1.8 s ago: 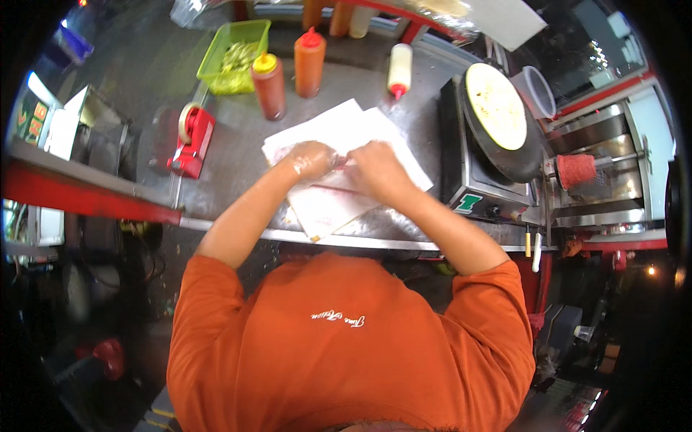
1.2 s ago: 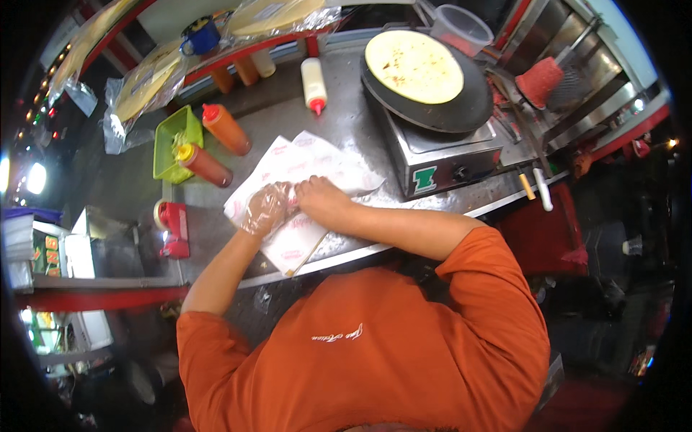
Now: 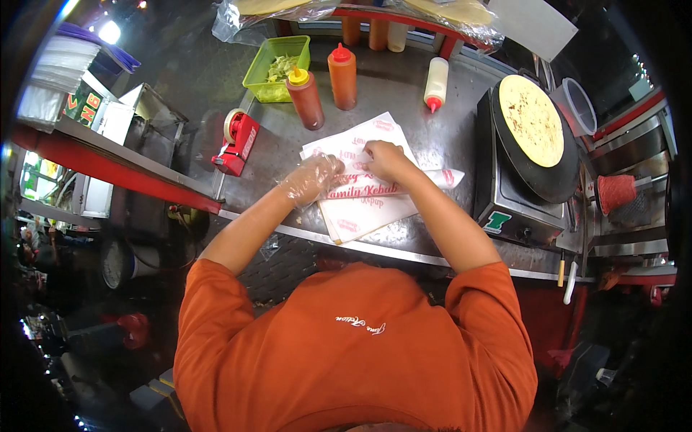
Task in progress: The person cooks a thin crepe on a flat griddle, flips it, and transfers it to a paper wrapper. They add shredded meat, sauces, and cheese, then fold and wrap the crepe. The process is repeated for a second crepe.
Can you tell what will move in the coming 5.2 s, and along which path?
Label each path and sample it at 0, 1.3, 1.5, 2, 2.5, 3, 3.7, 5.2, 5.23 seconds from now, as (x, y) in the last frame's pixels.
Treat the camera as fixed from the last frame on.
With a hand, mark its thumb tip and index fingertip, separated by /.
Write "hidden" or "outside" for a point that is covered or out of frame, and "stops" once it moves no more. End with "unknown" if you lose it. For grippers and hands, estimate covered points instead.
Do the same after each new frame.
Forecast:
kebab roll in printed paper wrapper: (374, 184) (366, 165) (361, 168) (371, 174) (381, 166) (321, 114) (320, 144) (297, 156) (297, 157)
large browned crepe: (531, 120) (531, 120) (531, 120) (531, 120) (531, 120) (531, 120) (542, 108) (536, 128) (537, 128)
metal tongs: hidden hidden hidden hidden hidden (596, 190) (595, 119) (577, 166) (579, 164)
left hand: (342, 182)/(340, 173) (344, 198)/(339, 174) (346, 201)/(352, 175) (351, 209)/(358, 189) (374, 194)/(369, 163) (340, 145)/(332, 110) (339, 148)/(298, 119) (308, 152)/(291, 139) (306, 152)/(289, 140)
right hand: (362, 164)/(365, 156) (340, 160)/(350, 168) (372, 180)/(386, 197) (223, 170)/(223, 175) (373, 147)/(379, 158) (580, 193)/(580, 189) (583, 129)/(580, 133) (584, 179)/(583, 194) (589, 175)/(588, 189)

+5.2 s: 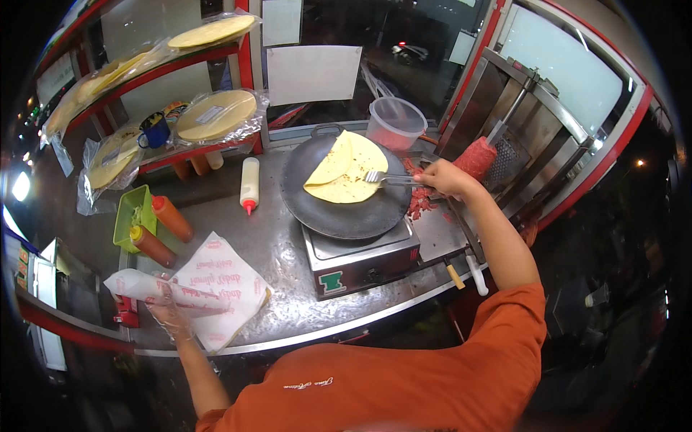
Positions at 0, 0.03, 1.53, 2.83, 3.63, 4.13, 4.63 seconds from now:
large browned crepe: (346, 170) (346, 169) (342, 135) (344, 130) (339, 168) stops
metal tongs: (394, 178) (392, 176) (360, 118) (386, 117) (367, 161) (427, 214) (427, 214)
small round tortilla: (212, 30) (212, 30) (212, 30) (212, 30) (212, 30) (212, 30) (213, 4)
left hand: (166, 285)/(156, 278) (165, 286)/(154, 279) (175, 269)/(162, 266) (172, 276)/(165, 271) (178, 278)/(172, 279) (183, 277)/(169, 264) (189, 283)/(174, 262)
right hand: (419, 181)/(428, 193) (421, 174)/(430, 186) (382, 131)/(386, 124) (389, 118)/(387, 107) (392, 172)/(392, 160) (431, 173)/(436, 161) outside

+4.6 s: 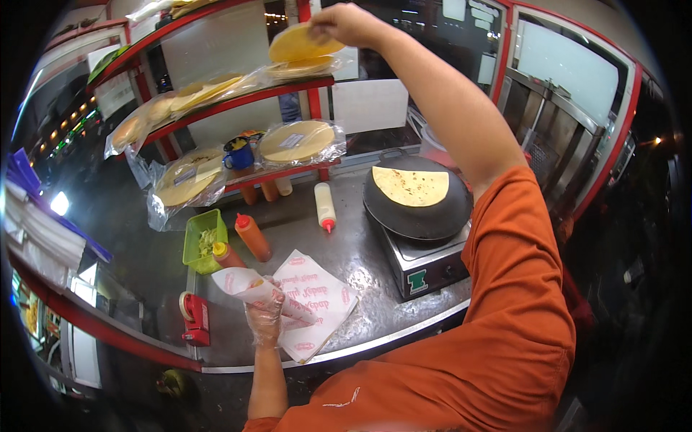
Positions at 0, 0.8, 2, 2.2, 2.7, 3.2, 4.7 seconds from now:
kebab roll in printed paper wrapper: (261, 294) (264, 282) (298, 287) (304, 283) (304, 286) (295, 285) (282, 220)
small round tortilla: (305, 43) (431, 222) stops
printed wrapping paper sheet: (311, 302) (311, 302) (311, 302) (311, 302) (311, 302) (311, 302) (326, 303)
left hand: (284, 296)/(263, 278) (286, 278)/(255, 272) (304, 322)/(302, 323) (306, 323)/(305, 324) (305, 319)/(302, 316) (297, 319)/(294, 323) (263, 300)/(247, 297)
right hand: (319, 34)/(310, 30) (315, 316)/(307, 272) (292, 305)/(293, 295) (201, 332)/(201, 326) (226, 352)/(225, 349) (297, 304)/(296, 277) (341, 329)/(341, 302)

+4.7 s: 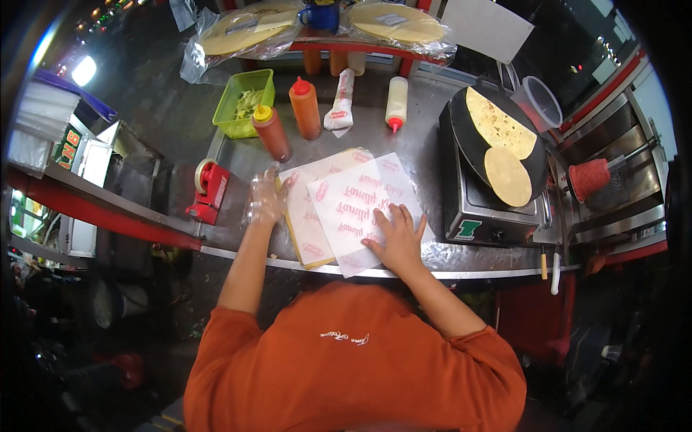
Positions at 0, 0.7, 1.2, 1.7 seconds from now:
sauce bottle with yellow cap: (271, 134) (271, 134) (366, 133) (355, 141)
left hand: (293, 182)/(276, 175) (336, 226)/(332, 195) (356, 213)/(343, 177) (353, 286)/(359, 266)
right hand: (367, 243)/(379, 213) (292, 163)/(314, 132) (351, 147)/(373, 131) (537, 192)/(540, 187)

